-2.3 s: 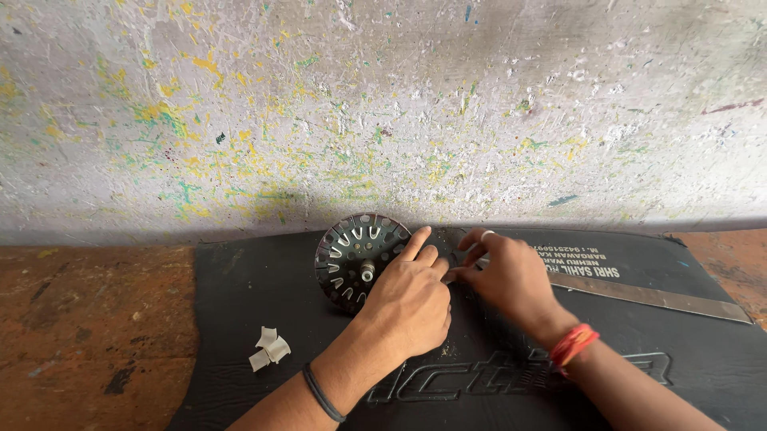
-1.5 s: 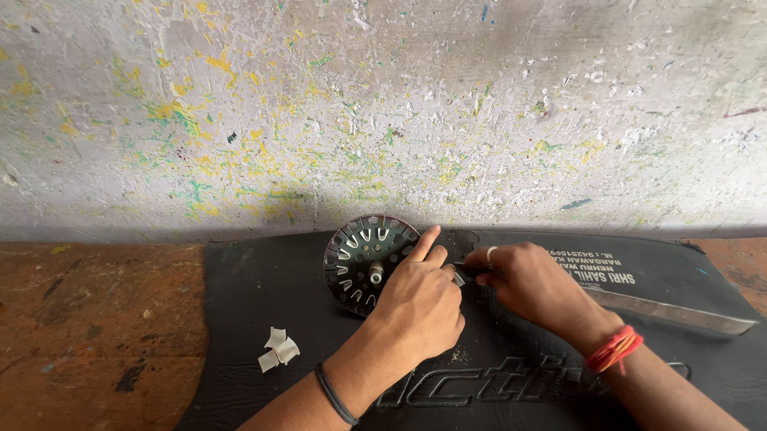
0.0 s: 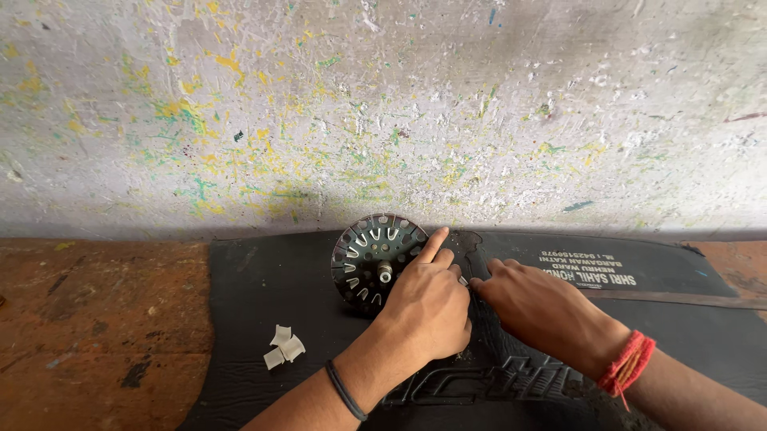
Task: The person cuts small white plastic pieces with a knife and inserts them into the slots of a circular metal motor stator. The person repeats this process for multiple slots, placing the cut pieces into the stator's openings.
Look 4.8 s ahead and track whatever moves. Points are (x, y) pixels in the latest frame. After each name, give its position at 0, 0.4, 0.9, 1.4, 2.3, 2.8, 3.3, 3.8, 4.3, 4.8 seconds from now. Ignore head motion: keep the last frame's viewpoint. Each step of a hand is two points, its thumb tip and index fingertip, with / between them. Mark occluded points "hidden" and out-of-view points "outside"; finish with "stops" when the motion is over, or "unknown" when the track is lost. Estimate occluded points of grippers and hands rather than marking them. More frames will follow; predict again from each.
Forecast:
long flat metal knife blade: (623, 296) (620, 322) (615, 300) (604, 264) (604, 262) (608, 263) (615, 284) (618, 285) (621, 287) (628, 272)
small white plastic piece: (463, 281) (461, 277) (463, 276) hidden hidden hidden hidden (495, 288) (501, 284) (494, 279)
left hand: (461, 321)/(441, 310) (461, 317)/(443, 302) (455, 319)/(454, 288) (457, 319)/(457, 292) (455, 315)/(457, 293) (457, 317)/(460, 296) (464, 322)/(464, 304) (476, 317)/(488, 302) (509, 302)/(495, 295) (498, 286)/(482, 281)
right hand: (499, 296)/(481, 282) (498, 298)/(479, 272) (489, 267)/(480, 250) (494, 283)/(477, 269) (485, 280)/(478, 272) (484, 279)/(478, 275) (493, 255)/(491, 244) (495, 257)/(495, 247) (497, 262)/(494, 247) (503, 248)/(510, 234)

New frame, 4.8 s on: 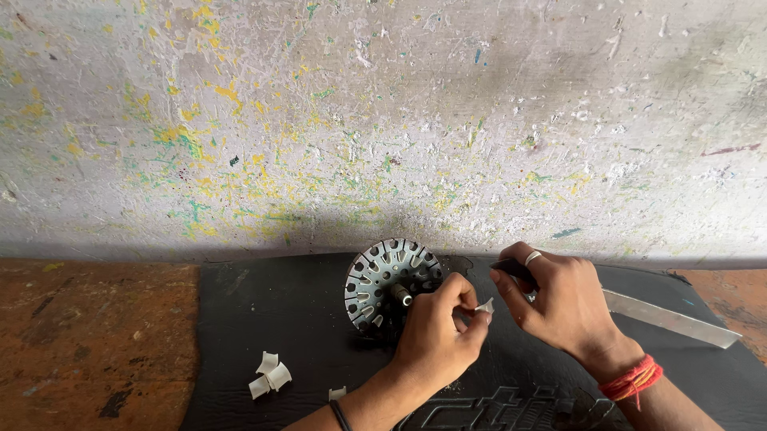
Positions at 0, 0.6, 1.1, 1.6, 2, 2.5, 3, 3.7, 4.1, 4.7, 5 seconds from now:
long flat metal knife blade: (616, 303) (611, 313) (608, 314) (617, 311) (633, 316) (632, 327) (626, 330) (666, 330) (661, 324) (635, 302) (644, 312)
small white plastic piece: (485, 306) (481, 303) (480, 301) (490, 314) (490, 311) (486, 307) (484, 304) hidden hidden (499, 294) (499, 293)
left hand: (490, 314)/(474, 308) (481, 298)/(484, 303) (481, 295)/(484, 296) (486, 304)/(486, 300) (488, 309)/(482, 306) (470, 324)/(478, 313) (478, 331)/(478, 324) (489, 313)/(486, 306) (509, 332)/(494, 292) (517, 344)/(492, 298) (513, 343)/(490, 294)
right hand: (494, 276)/(501, 262) (485, 296)/(486, 274) (480, 291)/(490, 286) (499, 283)/(496, 275) (508, 268)/(506, 258) (502, 283)/(506, 276) (501, 286)/(498, 278) (527, 274)/(524, 264) (522, 281)/(513, 269) (515, 302)/(497, 282) (517, 287)/(504, 269)

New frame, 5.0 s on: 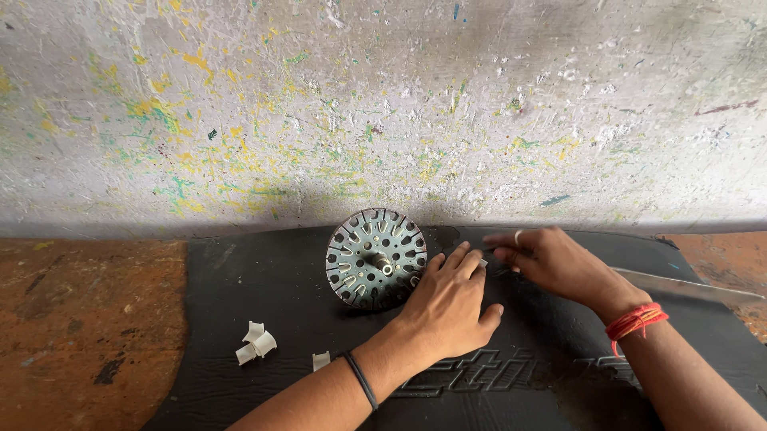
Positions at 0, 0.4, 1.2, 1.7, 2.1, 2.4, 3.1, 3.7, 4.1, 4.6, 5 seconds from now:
round slotted metal motor stator: (376, 259) (376, 259) (376, 259) (376, 259) (376, 259) (376, 259) (376, 259) (376, 259) (376, 259) (366, 267) (357, 276)
long flat metal knife blade: (626, 274) (617, 246) (614, 241) (617, 249) (620, 266) (620, 260) (618, 256) (621, 250) (621, 291) (589, 282) (589, 282)
small white plastic piece: (483, 262) (481, 264) (476, 259) (480, 261) (473, 267) (472, 265) hidden hidden hidden (434, 237) (399, 243)
left hand: (497, 310)/(475, 264) (496, 312)/(476, 267) (497, 310)/(475, 263) (496, 310)/(471, 267) (482, 302)/(466, 280) (488, 310)/(473, 284) (488, 315)/(472, 286) (493, 317)/(476, 286) (466, 248)/(461, 240) (378, 207)/(390, 201) (372, 223)/(382, 229)
right hand: (501, 255)/(488, 239) (500, 267)/(482, 252) (505, 264)/(496, 260) (508, 267)/(494, 255) (493, 280)/(486, 260) (489, 279)/(477, 262) (489, 276)/(471, 258) (489, 268)/(474, 251) (489, 290)/(471, 271) (441, 246)/(433, 229) (403, 262)/(400, 238)

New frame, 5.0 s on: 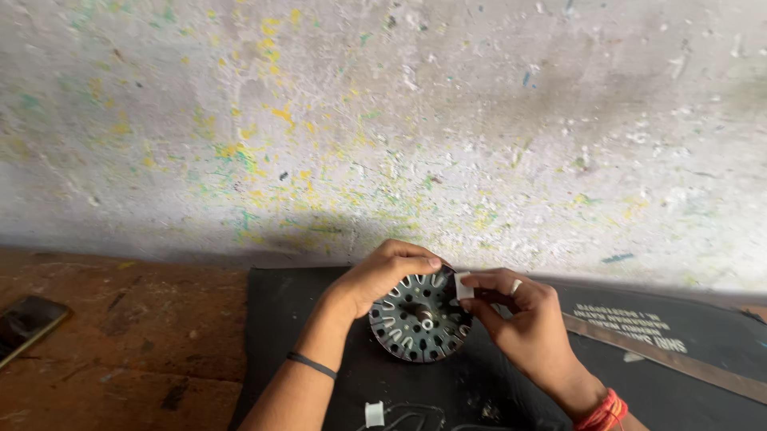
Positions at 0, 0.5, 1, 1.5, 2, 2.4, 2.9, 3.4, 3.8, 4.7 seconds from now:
round slotted metal motor stator: (419, 312) (422, 308) (424, 306) (425, 306) (424, 306) (413, 307) (437, 302) stops
left hand: (436, 263)/(443, 268) (436, 263)/(447, 269) (443, 291)/(453, 268) (448, 292)/(453, 271) (445, 290)/(453, 272) (437, 272)/(431, 269) (446, 259)/(442, 259) (462, 280)/(447, 267) stops
right hand: (467, 304)/(465, 281) (459, 299)/(460, 283) (463, 296)/(469, 290) (456, 300)/(462, 283) (452, 300)/(460, 290) (458, 297)/(465, 294) (475, 288)/(477, 274) (466, 291)/(476, 279) (467, 287)/(491, 263) (466, 286)/(489, 268)

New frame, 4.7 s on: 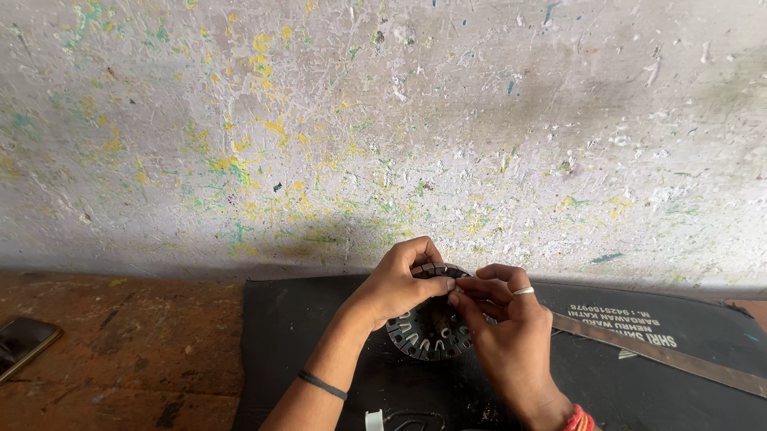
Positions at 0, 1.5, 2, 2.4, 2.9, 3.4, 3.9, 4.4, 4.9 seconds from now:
round slotted metal motor stator: (433, 311) (435, 311) (435, 311) (435, 308) (436, 308) (434, 308) (410, 304) (415, 300) (415, 300)
small white plastic piece: (457, 285) hidden (461, 273) (459, 269) (459, 268) (456, 267) (446, 277) (453, 278) (453, 278)
small white plastic piece: (374, 420) (374, 420) (374, 420) (374, 420) (374, 420) (374, 420) (374, 420) (376, 427) (494, 286)
left hand: (452, 286)/(440, 276) (444, 290)/(441, 274) (444, 287)/(439, 273) (448, 283)/(441, 271) (448, 276)/(441, 272) (435, 260)/(432, 269) (402, 248)/(389, 262) (383, 231)/(393, 235) (385, 213)/(398, 217)
right hand: (459, 296)/(481, 277) (460, 298)/(465, 274) (455, 290)/(467, 276) (461, 289)/(463, 271) (460, 294)/(463, 271) (456, 313)/(458, 285) (452, 308)/(462, 278) outside/(372, 420) (499, 290)/(499, 286)

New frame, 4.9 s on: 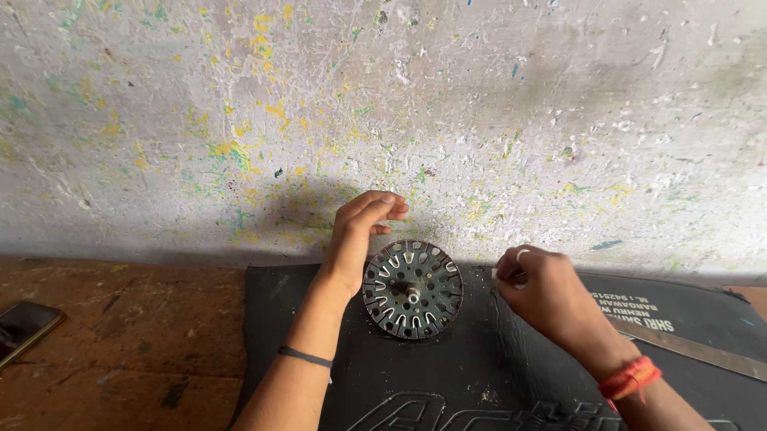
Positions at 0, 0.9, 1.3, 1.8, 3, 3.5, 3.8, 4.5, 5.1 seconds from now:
long flat metal knife blade: (659, 339) (696, 352) (707, 361) (697, 341) (676, 345) (669, 342) (669, 341) (678, 344) (692, 355)
small white plastic piece: (495, 274) (517, 305) (528, 319) (521, 312) (523, 318) stops
left hand: (387, 199)/(400, 203) (528, 343)/(520, 327) (523, 328)/(527, 321) (517, 320)/(521, 314) (519, 330)/(515, 322) (520, 337)/(515, 323) (519, 335)/(516, 323) (524, 340)/(519, 326) (526, 342)/(522, 322)
right hand: (500, 278)/(500, 274) (552, 302)/(559, 306) (557, 311)/(555, 307) (559, 291)/(556, 284) (535, 317)/(544, 305) (536, 320)/(538, 304) (531, 317)/(536, 302) (526, 317)/(545, 294) (538, 325)/(543, 301)

